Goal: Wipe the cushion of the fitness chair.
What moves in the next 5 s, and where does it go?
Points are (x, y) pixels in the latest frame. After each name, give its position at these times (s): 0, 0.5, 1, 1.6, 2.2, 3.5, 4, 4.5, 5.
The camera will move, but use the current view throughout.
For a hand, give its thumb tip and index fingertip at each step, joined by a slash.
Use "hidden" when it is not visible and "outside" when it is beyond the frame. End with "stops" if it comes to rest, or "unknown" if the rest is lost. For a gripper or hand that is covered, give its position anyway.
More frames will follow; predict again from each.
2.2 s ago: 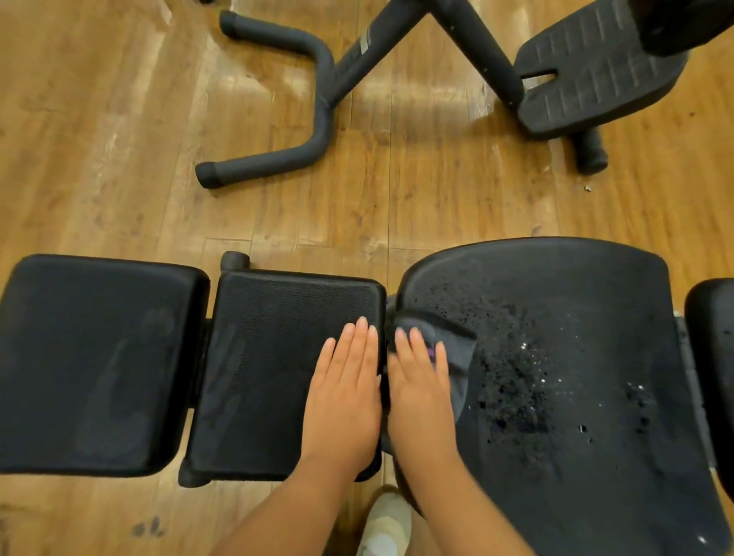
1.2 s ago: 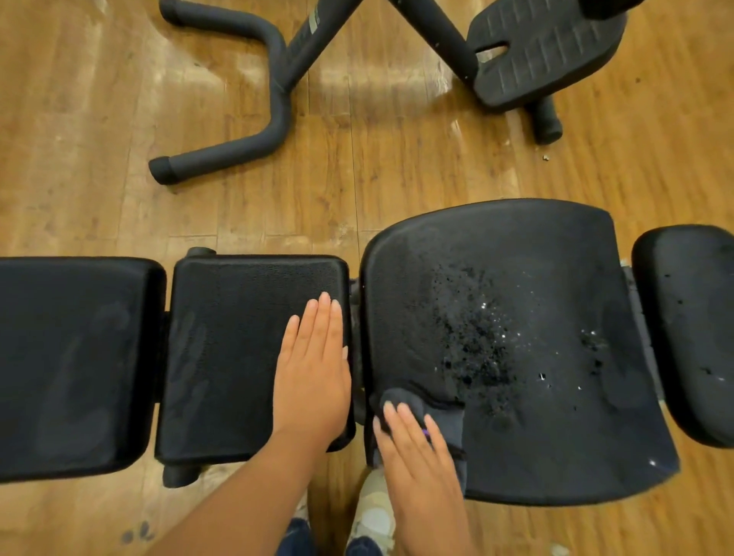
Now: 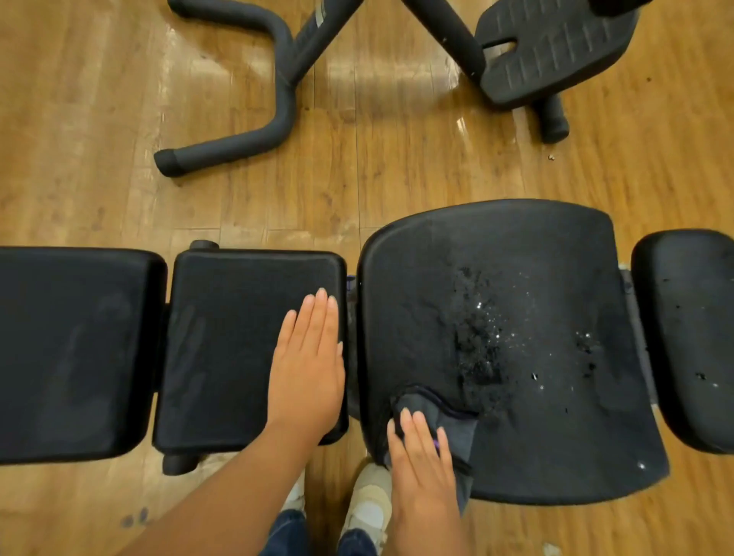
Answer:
dark gray cleaning cloth: (447, 432) (465, 257) (461, 234) (466, 409) (475, 215) (494, 421) (500, 230) (495, 268) (502, 410)
left hand: (335, 342)/(323, 300) (337, 338)/(324, 304) (338, 336)/(324, 301) (339, 335)/(324, 305) (337, 336)/(325, 299) (391, 351)/(382, 309) stops
right hand: (404, 445)/(398, 401) (417, 272)/(419, 236) (413, 260)/(415, 222) (419, 409)/(407, 390) (426, 215)/(425, 185) (449, 439)/(434, 417) (451, 257)/(449, 226) (446, 294)/(449, 259) (461, 422)/(450, 385)

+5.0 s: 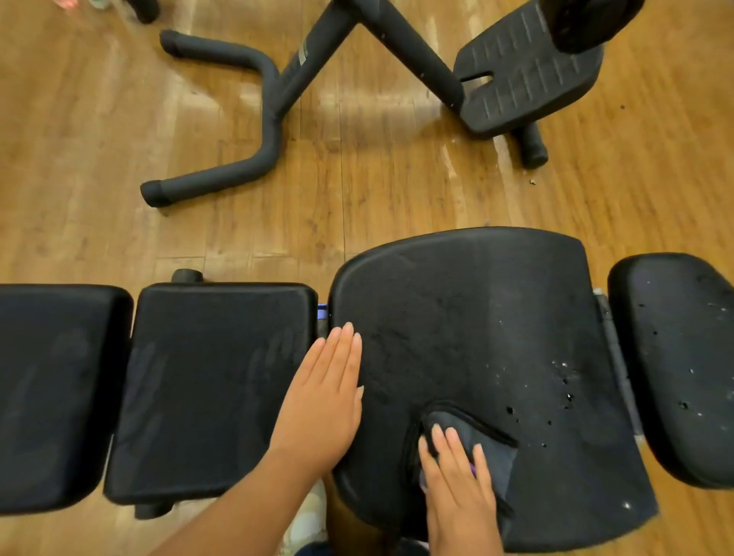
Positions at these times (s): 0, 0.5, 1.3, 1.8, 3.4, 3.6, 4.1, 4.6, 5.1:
dark gray cleaning cloth: (476, 447) (486, 244) (506, 495) (511, 359) (563, 460) (552, 381) (541, 235) (570, 388) (595, 471)
left hand: (358, 384)/(348, 338) (363, 375)/(351, 337) (393, 374)/(371, 335) (395, 379)/(371, 340) (399, 371)/(366, 338) (392, 375)/(366, 336) (395, 371)/(370, 330) (393, 372)/(374, 331) (502, 432)/(479, 385)
right hand: (433, 461)/(422, 420) (443, 261)/(438, 227) (460, 528)/(440, 502) (474, 389)/(453, 353) (507, 468)/(507, 420) (511, 416)/(491, 378) (492, 236)/(485, 211) (531, 427)/(516, 395) (564, 499)/(539, 467)

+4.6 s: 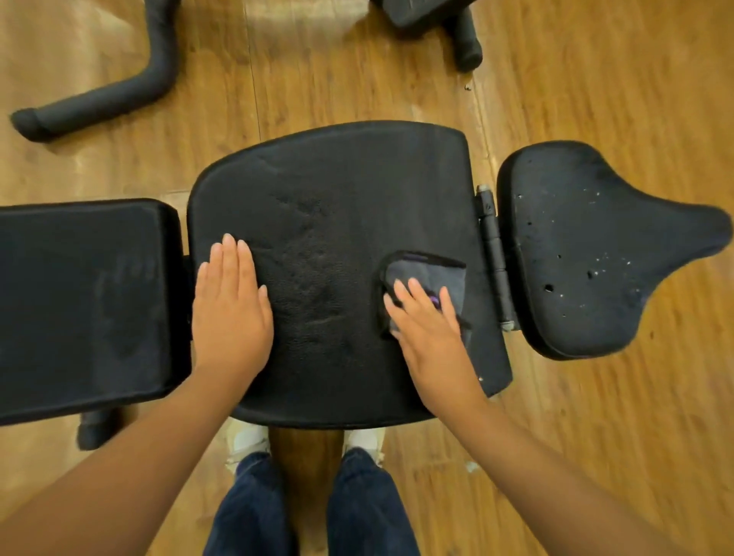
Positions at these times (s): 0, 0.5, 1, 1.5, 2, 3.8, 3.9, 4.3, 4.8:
dark gray cleaning cloth: (436, 283) (451, 356) (435, 161) (450, 221) (493, 322) (327, 128) (377, 125) (479, 256) (421, 386)
left hand: (258, 284)/(235, 245) (364, 330)/(348, 290) stops
right hand: (397, 324)/(389, 296) (419, 381)/(405, 358) (390, 185)/(386, 157) (412, 259)/(407, 227) (456, 342)/(449, 323) (311, 157)/(278, 114) (360, 155)/(339, 119) (458, 289)/(457, 261) (379, 407)/(366, 402)

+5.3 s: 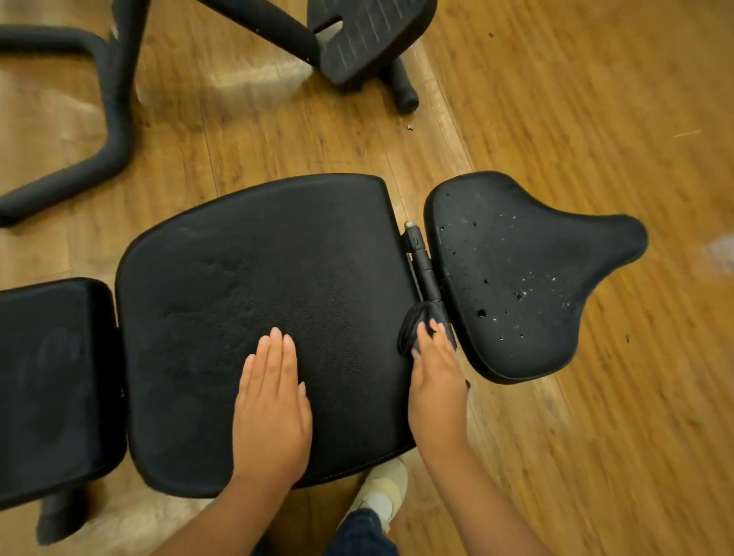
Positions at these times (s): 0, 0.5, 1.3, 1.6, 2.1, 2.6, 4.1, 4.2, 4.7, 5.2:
dark gray cleaning cloth: (427, 320) (460, 321) (463, 207) (462, 205) (511, 346) (486, 274) (529, 313) (528, 279) (502, 171) (528, 222)
left hand: (297, 382)/(279, 342) (387, 331)/(368, 288) (403, 292)/(387, 258) (403, 290)/(389, 256) (398, 295)/(387, 257) (401, 294)/(388, 257) (401, 296)/(388, 257) (400, 297)/(388, 258) (402, 292)/(387, 258) (403, 289)/(386, 257)
right hand: (415, 353)/(421, 325) (477, 295)/(462, 295) (438, 253)/(430, 224) (435, 241)/(429, 221) (488, 370)/(467, 366) (458, 301)/(442, 289) (516, 335)/(488, 321) (511, 302)/(486, 284) (479, 183)/(473, 177) (503, 256)/(492, 226)

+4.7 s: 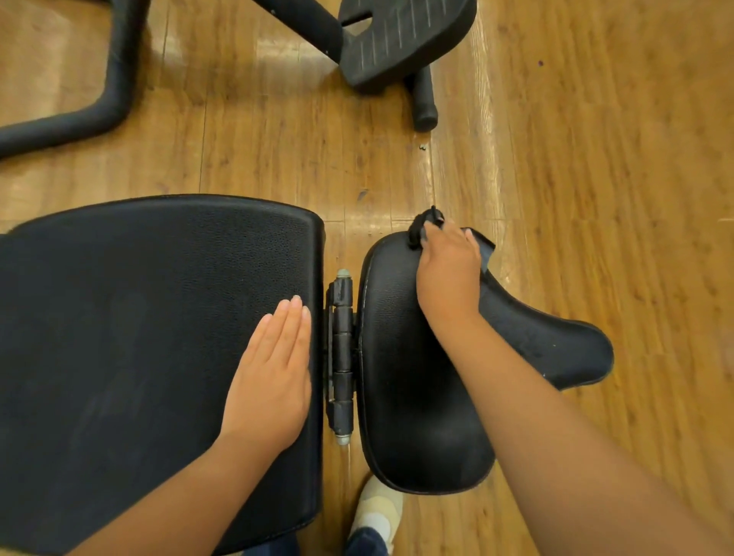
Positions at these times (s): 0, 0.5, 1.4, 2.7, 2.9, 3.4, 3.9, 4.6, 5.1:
dark gray cleaning cloth: (464, 238) (473, 308) (508, 366) (492, 422) (495, 409) (602, 333) (604, 334) (594, 340) (526, 305)
left hand: (300, 356)/(298, 311) (301, 354)/(297, 310) (303, 355)/(296, 309) (306, 356)/(295, 314) (307, 356)/(296, 313) (306, 358)/(295, 315) (406, 329)/(386, 286) (427, 312)/(396, 287) (413, 329)/(399, 284)
right hand: (434, 245)/(431, 235) (436, 340)/(431, 302) (481, 394)/(471, 355) (476, 464)/(465, 421) (476, 455)/(483, 407) (578, 355)/(587, 326) (575, 361)/(580, 328) (533, 347)/(535, 322) (470, 283)/(476, 269)

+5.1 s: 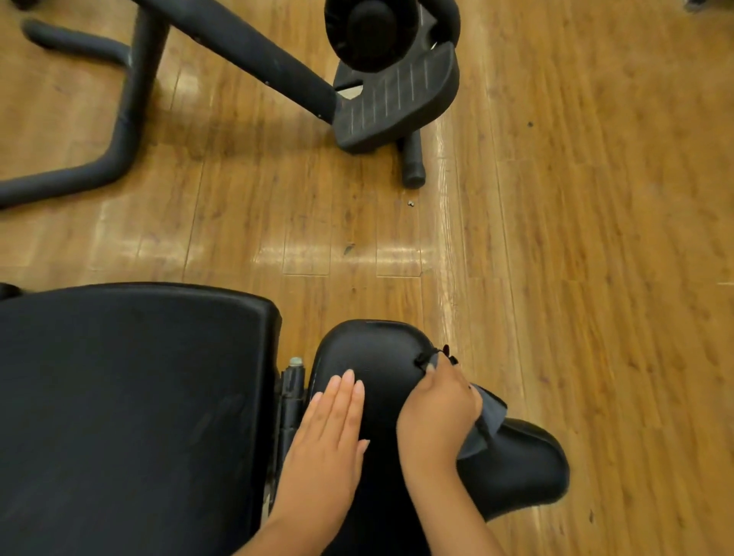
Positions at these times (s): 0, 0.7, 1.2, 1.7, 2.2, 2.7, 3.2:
dark gray cleaning cloth: (482, 408) (396, 328) (412, 327) (452, 378) (549, 432) (566, 434) (559, 438)
left hand: (360, 431)/(349, 379) (354, 441)/(351, 404) (360, 430)/(346, 381) (364, 427)/(345, 382) (367, 426)/(343, 381) (430, 458)/(418, 409) (438, 481)/(455, 441)
right hand: (426, 378)/(434, 362) (341, 339)/(335, 340) (366, 348)/(364, 324) (413, 438)/(425, 381) (517, 478)/(516, 432) (564, 474)/(566, 434) (550, 478)/(561, 440)

